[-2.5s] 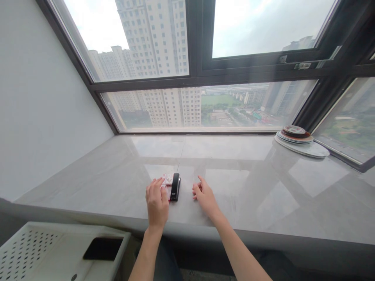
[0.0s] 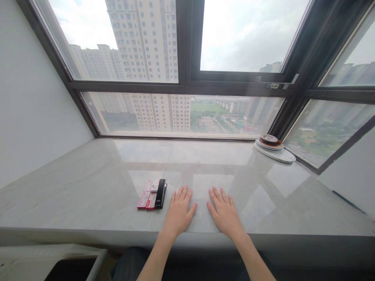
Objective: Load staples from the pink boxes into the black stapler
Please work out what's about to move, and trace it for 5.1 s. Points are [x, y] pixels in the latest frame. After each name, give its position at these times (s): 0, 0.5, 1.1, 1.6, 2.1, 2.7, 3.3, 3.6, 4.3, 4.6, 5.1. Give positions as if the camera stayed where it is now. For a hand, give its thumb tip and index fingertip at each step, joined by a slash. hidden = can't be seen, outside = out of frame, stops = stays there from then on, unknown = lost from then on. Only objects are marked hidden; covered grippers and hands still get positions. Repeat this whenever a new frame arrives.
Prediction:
black stapler: [161, 194] [161, 194] [164, 185] [197, 190] [205, 187] [206, 188] [206, 188] [206, 188] [206, 188] [206, 188] [207, 191]
pink staple box with red logo: [151, 201] [151, 201] [151, 201] [151, 201] [151, 201] [164, 203] [209, 204] [204, 204] [208, 204] [206, 207] [202, 208]

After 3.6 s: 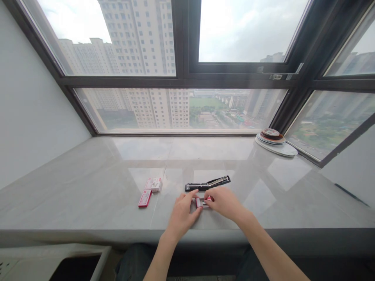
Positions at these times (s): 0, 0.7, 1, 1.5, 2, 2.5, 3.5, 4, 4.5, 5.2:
left hand: [199, 208]/[200, 191] [197, 202]/[197, 190] [197, 199]/[197, 196] [193, 199]/[192, 192] [192, 200]/[192, 192] [192, 198]/[195, 193] [192, 198]/[194, 196] [191, 197]/[194, 192] [195, 198]/[196, 193] [194, 199]/[193, 194]
right hand: [209, 200]/[208, 202] [219, 204]/[216, 197] [213, 208]/[210, 199] [202, 193]/[200, 193] [198, 193]/[194, 193] [204, 191]/[202, 193] [200, 191]/[200, 194] stops

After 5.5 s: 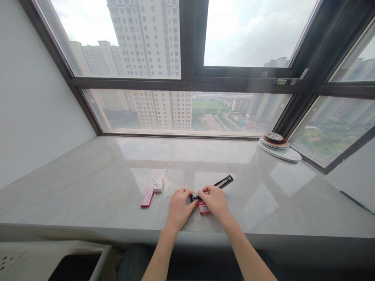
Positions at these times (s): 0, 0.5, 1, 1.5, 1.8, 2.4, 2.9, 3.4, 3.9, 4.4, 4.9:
black stapler: [211, 190] [211, 190] [211, 190] [206, 194] [202, 194] [221, 198] [213, 199] stops
pink staple box with red logo: [204, 208] [204, 208] [204, 208] [204, 208] [204, 208] [193, 203] [213, 209] stops
pink staple box: [147, 198] [147, 198] [147, 198] [147, 198] [147, 198] [147, 198] [147, 198] [170, 209] [206, 205] [207, 210] [207, 210]
pink staple box: [151, 185] [151, 185] [151, 185] [151, 185] [151, 185] [151, 185] [151, 185] [151, 185] [151, 185] [150, 188] [204, 204]
left hand: [197, 200]/[197, 195] [196, 198]/[197, 194] [196, 200]/[196, 195] [197, 201]/[198, 195] [193, 200]/[197, 194] [189, 212]/[195, 190] [193, 205]/[192, 188] [173, 217]/[170, 200] [214, 221]/[211, 197] [150, 193]/[150, 182] [203, 215]/[203, 196]
right hand: [202, 192]/[203, 196] [203, 190]/[204, 194] [210, 195]/[210, 200] [211, 190]/[211, 187] [204, 195]/[203, 193] [222, 193]/[217, 194] [219, 194]/[216, 191] [214, 198]/[214, 193] [214, 198]/[210, 198] stops

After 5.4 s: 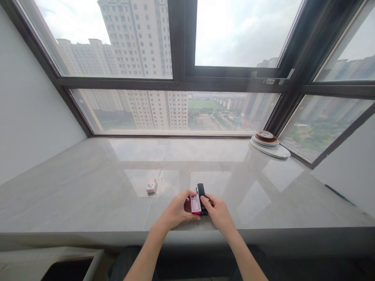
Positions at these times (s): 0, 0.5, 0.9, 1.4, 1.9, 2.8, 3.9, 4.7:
black stapler: [202, 198] [202, 200] [202, 199] [209, 195] [253, 184] stops
pink staple box with red logo: [191, 208] [191, 208] [195, 216] [204, 208] [250, 196] stops
pink staple box: [194, 208] [194, 208] [195, 212] [204, 206] [250, 194] stops
pink staple box: [196, 203] [195, 205] [195, 204] [203, 200] [249, 188] stops
small white patterned box: [152, 187] [152, 187] [174, 187] [199, 185] [242, 177] stops
left hand: [201, 220]/[197, 197] [179, 197]/[176, 183] [174, 183]/[173, 184] [201, 186]/[199, 184] [248, 178]/[242, 177] [188, 203]/[189, 189] stops

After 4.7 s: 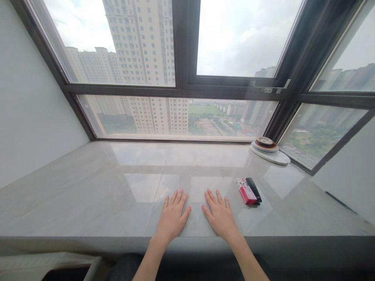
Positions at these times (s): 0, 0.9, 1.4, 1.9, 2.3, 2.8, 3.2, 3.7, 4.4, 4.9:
black stapler: [254, 190] [254, 190] [254, 190] [254, 190] [254, 190] [239, 190] [197, 194] [209, 200] [209, 201] [209, 204]
pink staple box with red logo: [250, 202] [250, 202] [250, 202] [250, 202] [243, 203] [235, 203] [189, 207] [186, 205] [181, 202] [183, 201]
pink staple box: [250, 199] [250, 199] [250, 199] [250, 199] [242, 200] [234, 200] [189, 203] [180, 203] [163, 189] [163, 189]
pink staple box: [248, 194] [248, 194] [248, 194] [248, 194] [241, 195] [233, 195] [189, 197] [181, 197] [152, 202] [151, 206]
small white patterned box: [241, 183] [241, 183] [241, 183] [241, 183] [235, 184] [227, 184] [189, 185] [184, 182] stops

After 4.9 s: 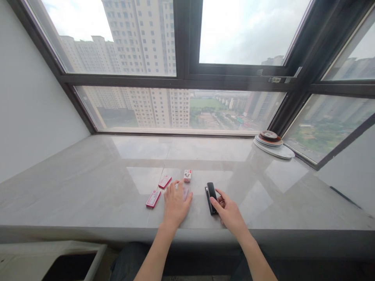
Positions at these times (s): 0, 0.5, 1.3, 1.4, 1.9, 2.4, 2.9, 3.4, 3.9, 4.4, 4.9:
black stapler: [212, 197] [205, 193] [209, 191] [209, 191] [209, 191] [209, 191] [211, 192] [211, 193] [212, 193] [212, 193] [200, 192]
pink staple box with red logo: [185, 194] [201, 209] [201, 207] [200, 207] [200, 207] [194, 208] [194, 207] [195, 208] [201, 208] [205, 208] [205, 208]
left hand: [189, 193]/[185, 183] [202, 216]/[202, 197] [195, 215]/[195, 205] [196, 215]/[195, 205] [191, 214]/[192, 204] [190, 214]/[191, 202] [191, 214]/[191, 203] [191, 214]/[191, 204] [187, 208]/[186, 206] [198, 204]/[198, 198] [201, 205]/[197, 202]
right hand: [215, 198]/[215, 191] [205, 194]/[201, 184] [217, 197]/[217, 204] [208, 202]/[211, 210] [205, 198]/[204, 195] [195, 192]/[196, 195] [189, 192]/[189, 194] [194, 189]/[193, 192] [208, 201]/[209, 207] [227, 200]/[229, 200] [198, 192]/[202, 189]

